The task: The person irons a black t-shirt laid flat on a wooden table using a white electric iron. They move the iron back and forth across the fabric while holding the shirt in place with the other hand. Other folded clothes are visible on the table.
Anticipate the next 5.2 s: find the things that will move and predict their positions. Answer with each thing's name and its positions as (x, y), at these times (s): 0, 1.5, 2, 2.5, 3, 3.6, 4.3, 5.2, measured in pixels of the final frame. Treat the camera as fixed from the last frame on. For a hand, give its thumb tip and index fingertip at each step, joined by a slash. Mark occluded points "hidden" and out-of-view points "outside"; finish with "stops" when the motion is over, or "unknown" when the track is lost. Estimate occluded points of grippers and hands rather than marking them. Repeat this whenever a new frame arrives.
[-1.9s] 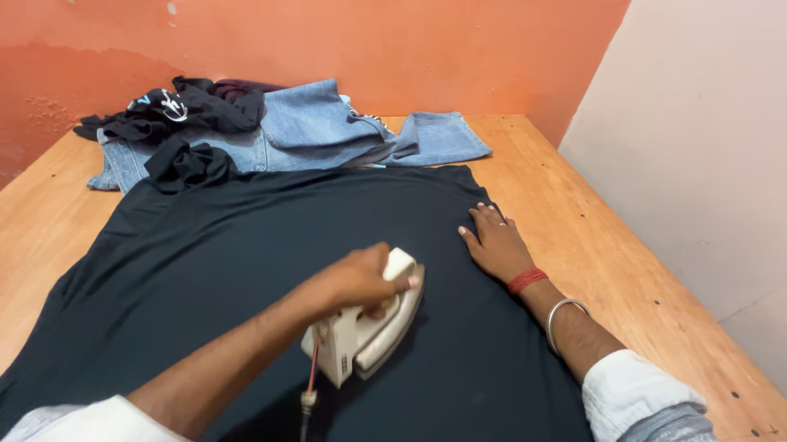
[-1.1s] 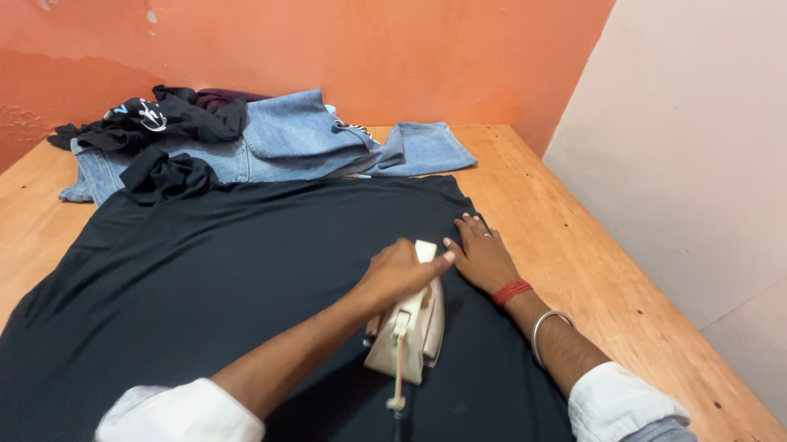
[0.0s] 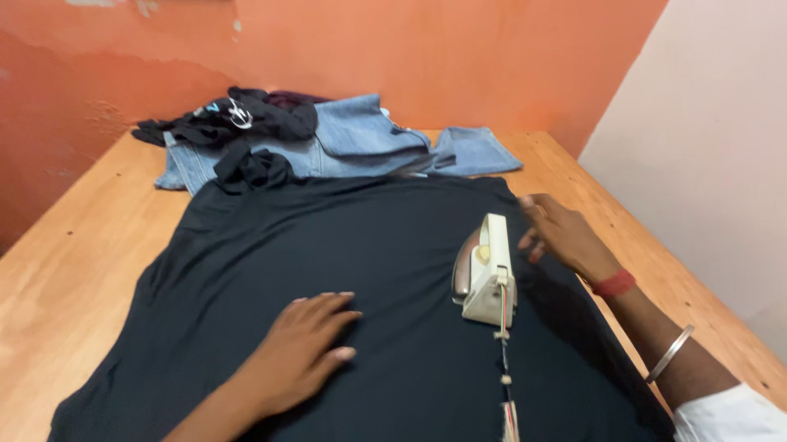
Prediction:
white electric iron: (486, 273) (474, 260) (469, 301) (434, 254) (451, 261) (392, 225) (364, 229) (364, 240)
left hand: (347, 353)/(351, 315) outside/(522, 435) unknown
right hand: (529, 200)/(524, 210) (468, 247)/(460, 236) (434, 252)/(457, 270) (407, 203)/(432, 226) (423, 212)/(446, 238) (366, 177)/(393, 196) (336, 181)/(357, 199) (332, 203)/(356, 220)

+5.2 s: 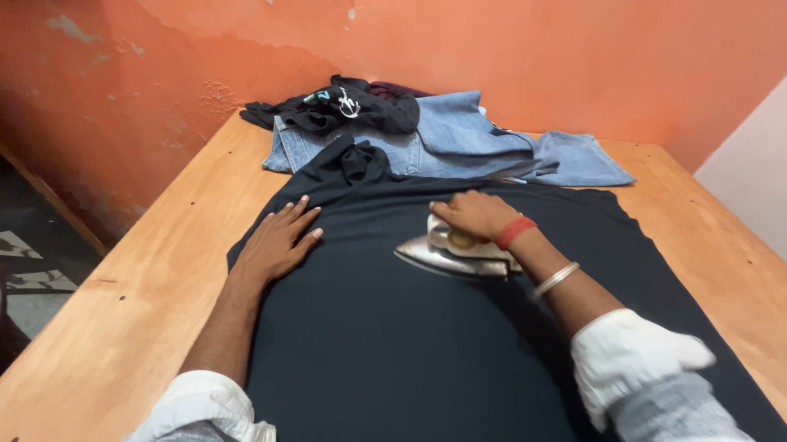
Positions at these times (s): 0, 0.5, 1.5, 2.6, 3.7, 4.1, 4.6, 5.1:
white electric iron: (459, 250) (489, 310) (413, 234) (506, 429) (631, 431) (639, 421) (738, 425) (677, 384)
left hand: (319, 234)/(316, 209) (318, 231)/(313, 209) (315, 232)/(308, 208) (313, 228)/(309, 205) outside outside outside outside
right hand: (435, 208)/(453, 228) (460, 257)/(476, 278) (394, 198)/(406, 203) (481, 384)/(501, 396) (637, 419)/(630, 399) (653, 408)/(653, 394) outside (675, 343)/(682, 349)

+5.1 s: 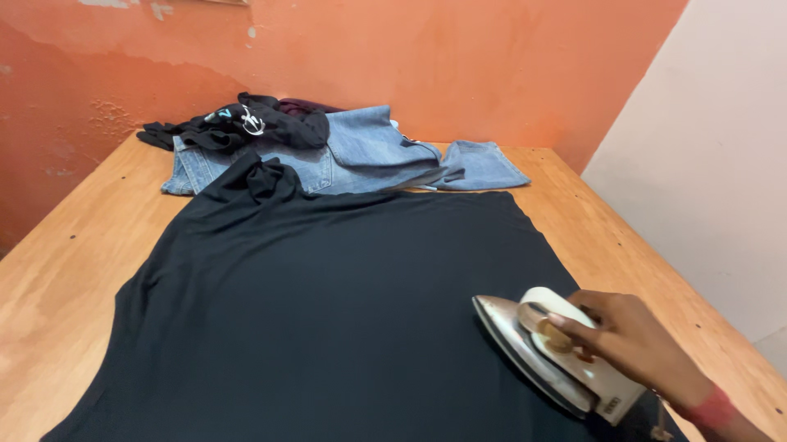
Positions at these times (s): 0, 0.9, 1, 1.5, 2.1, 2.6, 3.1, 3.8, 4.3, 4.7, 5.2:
white electric iron: (557, 352) (455, 246) (448, 239) (437, 266) (426, 287) (426, 285) (425, 285) (436, 284) (436, 284) (436, 284) (429, 281)
plain black t-shirt: (344, 317) (344, 317) (344, 317) (344, 317) (343, 289) (345, 282) (342, 284) (336, 279) (344, 263) (344, 270) (348, 311)
left hand: outside/(487, 430) (244, 261)/(240, 232) (244, 261)/(240, 233) (244, 255)/(240, 230) (307, 199)/(307, 178) (298, 183)/(294, 179) (284, 176)/(284, 169) (243, 187)/(230, 163) (247, 192)/(222, 160) (246, 183)/(217, 155) (242, 243)/(234, 210)
right hand: (546, 317)/(556, 321) (427, 214)/(448, 228) (420, 205)/(443, 223) (407, 233)/(429, 252) (400, 252)/(425, 258) (402, 250)/(429, 260) (402, 250)/(427, 258) (433, 208)/(421, 242) (475, 204)/(480, 189) (480, 204)/(485, 194) (433, 265)/(430, 244)

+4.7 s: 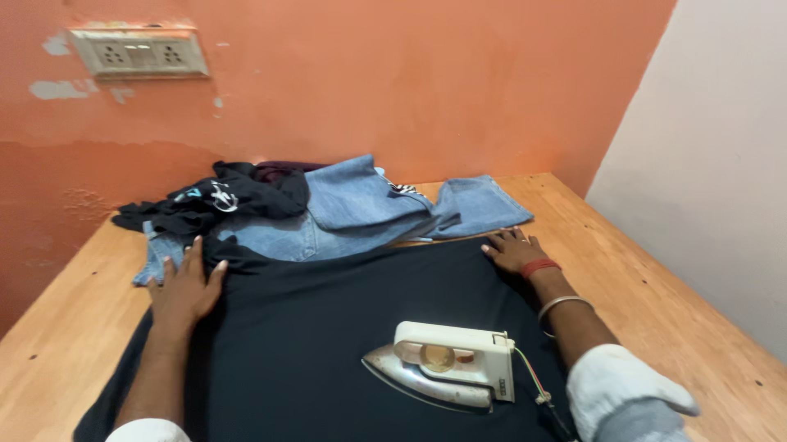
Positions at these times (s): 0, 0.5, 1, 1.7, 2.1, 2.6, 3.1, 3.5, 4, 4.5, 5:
white electric iron: (443, 365) (429, 359) (448, 335) (407, 279) (418, 321) (369, 285) (372, 311) (349, 347) (302, 323) (343, 406) (508, 387)
plain black t-shirt: (338, 346) (338, 409) stops
left hand: (225, 264)/(194, 237) (220, 334)/(213, 296) (187, 352)/(181, 322) (191, 347)/(182, 319) (184, 348)/(178, 320) (176, 348)/(169, 322) (172, 348)/(165, 323) (174, 347)/(166, 323) (170, 349)/(164, 325) (165, 346)/(163, 323) (164, 352)/(161, 329)
right hand: (485, 248)/(490, 235) (422, 360)/(419, 328) (435, 321)/(440, 301) (393, 271)/(393, 254) (368, 290)/(413, 308) (322, 254)/(367, 263) (317, 279)/(364, 300) (279, 315)/(332, 335) (236, 292)/(287, 313) (264, 392)/(326, 407) (461, 331)/(480, 360)

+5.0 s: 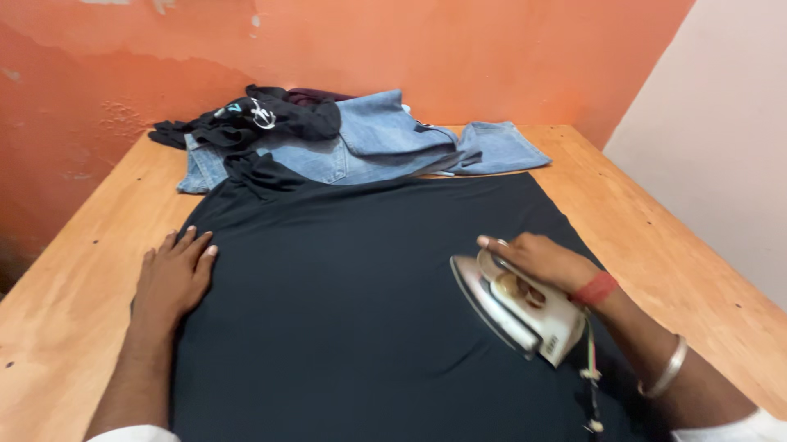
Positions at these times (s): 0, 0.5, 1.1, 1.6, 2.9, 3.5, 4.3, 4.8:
white electric iron: (516, 303) (501, 244) (562, 316) (559, 307) (498, 238) (480, 224) (467, 204) (482, 250)
left hand: (212, 251)/(207, 233) (394, 348)/(404, 303) outside (408, 327)/(417, 291) (314, 260)/(310, 233) stops
right hand: (487, 243)/(499, 272) (481, 186)/(504, 213) (531, 246)/(558, 290) (529, 241)/(555, 269) (472, 191)/(486, 208) (455, 182)/(476, 191) (447, 167)/(464, 173) (452, 217)/(464, 224)

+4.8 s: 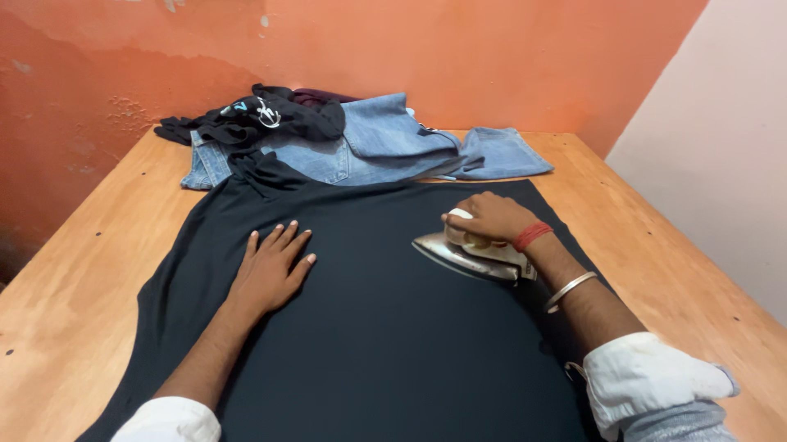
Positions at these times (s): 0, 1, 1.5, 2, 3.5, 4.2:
white electric iron: (475, 252) (525, 352) (502, 426) outside (393, 286) outside
left hand: (310, 259)/(304, 231) outside/(391, 393) (329, 427)/(343, 371) (326, 427)/(341, 371) (240, 286)/(229, 254) (207, 276)/(201, 254)
right hand: (445, 219)/(458, 226) (491, 319)/(512, 324) (464, 400)/(493, 389) (374, 436)/(414, 408) (348, 239)/(383, 255) outside/(351, 435)

